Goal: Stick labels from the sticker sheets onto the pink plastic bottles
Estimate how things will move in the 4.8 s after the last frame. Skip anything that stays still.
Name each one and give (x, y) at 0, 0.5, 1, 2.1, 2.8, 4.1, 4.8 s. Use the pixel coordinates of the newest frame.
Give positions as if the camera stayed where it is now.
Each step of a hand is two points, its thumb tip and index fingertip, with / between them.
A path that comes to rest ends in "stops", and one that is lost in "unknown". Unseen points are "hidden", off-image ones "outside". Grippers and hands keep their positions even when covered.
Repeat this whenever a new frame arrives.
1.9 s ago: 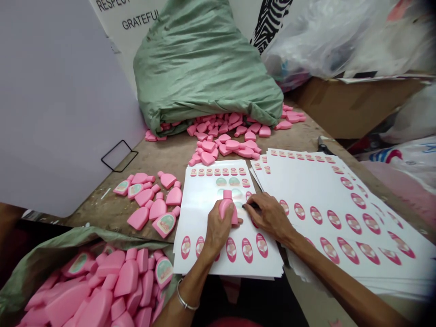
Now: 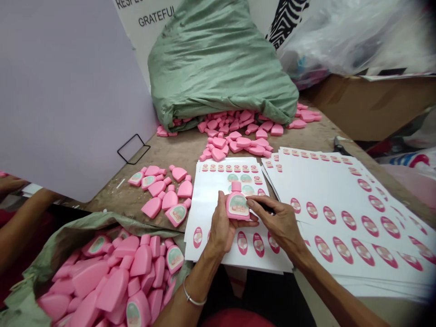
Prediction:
pink plastic bottle: (238, 203) (237, 204) (177, 203) (177, 194) stops
pink plastic bottle: hidden hidden hidden (225, 204) (221, 203) (187, 200) (161, 184)
black tweezers: (266, 206) (267, 193) (269, 149) (250, 200) (256, 196) (237, 161) (220, 152)
pale green label sticker: (238, 204) (239, 206) (180, 203) hidden hidden hidden hidden
pale green label sticker: hidden hidden (236, 201) (236, 201) (234, 199) (192, 203) hidden
left hand: (223, 191)/(244, 195) (250, 211)/(247, 203) (180, 193)/(183, 198) (227, 196)/(230, 199) (210, 191)/(230, 199) (191, 194)/(194, 199) (208, 179)/(209, 178)
right hand: (249, 202)/(246, 199) (245, 204)/(251, 184) (260, 154)/(265, 151) (245, 197)/(247, 200) (244, 194)/(244, 195) (225, 165)/(232, 160) (213, 155)/(222, 153)

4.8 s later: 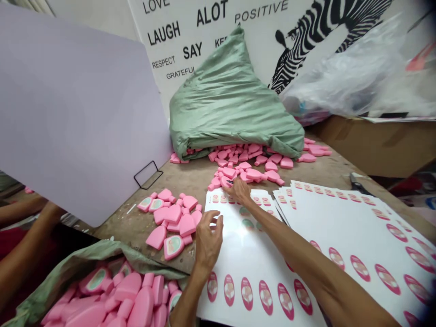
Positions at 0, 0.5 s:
pink plastic bottle: (226, 183) (228, 225)
black tweezers: (231, 183) (261, 213)
left hand: (221, 214)/(221, 212) (225, 216)/(232, 223)
right hand: (224, 185)/(232, 183) (255, 215)/(255, 216)

